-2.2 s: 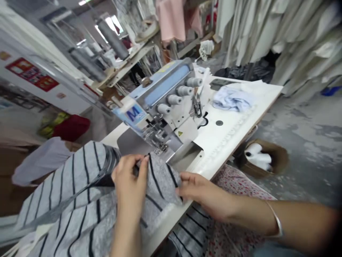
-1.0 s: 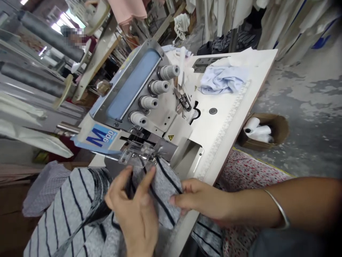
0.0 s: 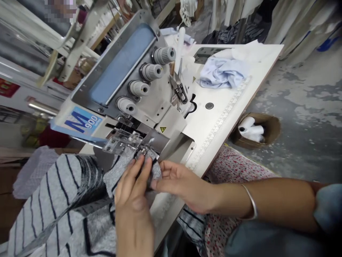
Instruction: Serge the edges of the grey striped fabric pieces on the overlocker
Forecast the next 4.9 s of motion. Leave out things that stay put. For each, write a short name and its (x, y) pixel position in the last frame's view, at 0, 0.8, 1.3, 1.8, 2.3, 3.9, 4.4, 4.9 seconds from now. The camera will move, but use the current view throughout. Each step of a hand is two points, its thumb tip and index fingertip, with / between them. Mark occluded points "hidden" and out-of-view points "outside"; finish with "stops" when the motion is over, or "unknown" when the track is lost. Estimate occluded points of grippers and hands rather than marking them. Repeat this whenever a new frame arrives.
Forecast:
grey striped fabric piece: (128, 171) (151, 185) (149, 182) (155, 189) (167, 192) (129, 170) (117, 166) (103, 161)
left hand: (137, 202)/(150, 160) (136, 186)/(133, 164) (217, 229)/(211, 219) (219, 241)/(217, 232) (219, 254)/(232, 245) (162, 185)/(153, 167) (152, 201)/(151, 168) (126, 183)/(128, 164)
right hand: (147, 192)/(159, 178) (157, 190)/(160, 183) unknown

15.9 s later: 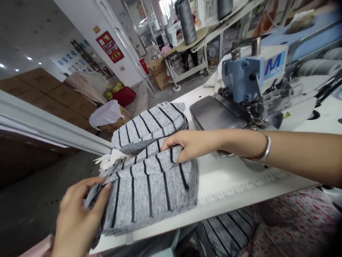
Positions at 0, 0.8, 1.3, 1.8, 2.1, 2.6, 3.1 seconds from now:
grey striped fabric piece: (147, 175) (145, 188) (143, 189) (147, 190) (141, 188) (140, 187) (143, 173)
left hand: (114, 186)/(107, 181) (161, 209)/(163, 202) (173, 208)/(177, 200) (169, 198)/(172, 202) (164, 194)/(167, 201) (161, 196)/(165, 204) (126, 173)/(129, 172)
right hand: (178, 161)/(165, 160) (184, 202)/(179, 204) (184, 195)/(180, 198) (190, 196)/(178, 198) (172, 200)/(169, 195) (179, 203)/(163, 179) (163, 166)/(150, 161)

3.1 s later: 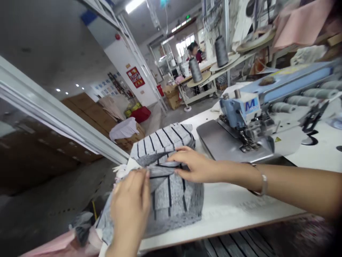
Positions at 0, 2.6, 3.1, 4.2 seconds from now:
grey striped fabric piece: (158, 175) (239, 159) (253, 166) (257, 152)
left hand: (147, 173)/(148, 173) (254, 170)/(257, 145) (244, 152)/(240, 143) (269, 166)/(264, 148)
right hand: (173, 171)/(164, 166) (272, 186)/(267, 192) (269, 180)/(256, 188) (277, 168)/(260, 175)

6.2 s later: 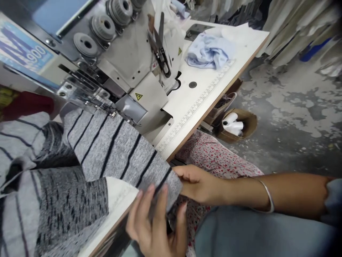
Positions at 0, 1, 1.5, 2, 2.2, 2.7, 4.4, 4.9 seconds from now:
grey striped fabric piece: (120, 153) (118, 150) (113, 156) (89, 134) (72, 126) (54, 112) (177, 194) outside
left hand: (177, 198)/(168, 186) (173, 210)/(178, 200) unknown
right hand: (166, 195)/(168, 198) (176, 194)/(183, 200) (172, 211)/(173, 207) (130, 152)/(143, 164) (118, 131)/(128, 150) (135, 139)/(139, 149) (185, 182)/(178, 178) unknown

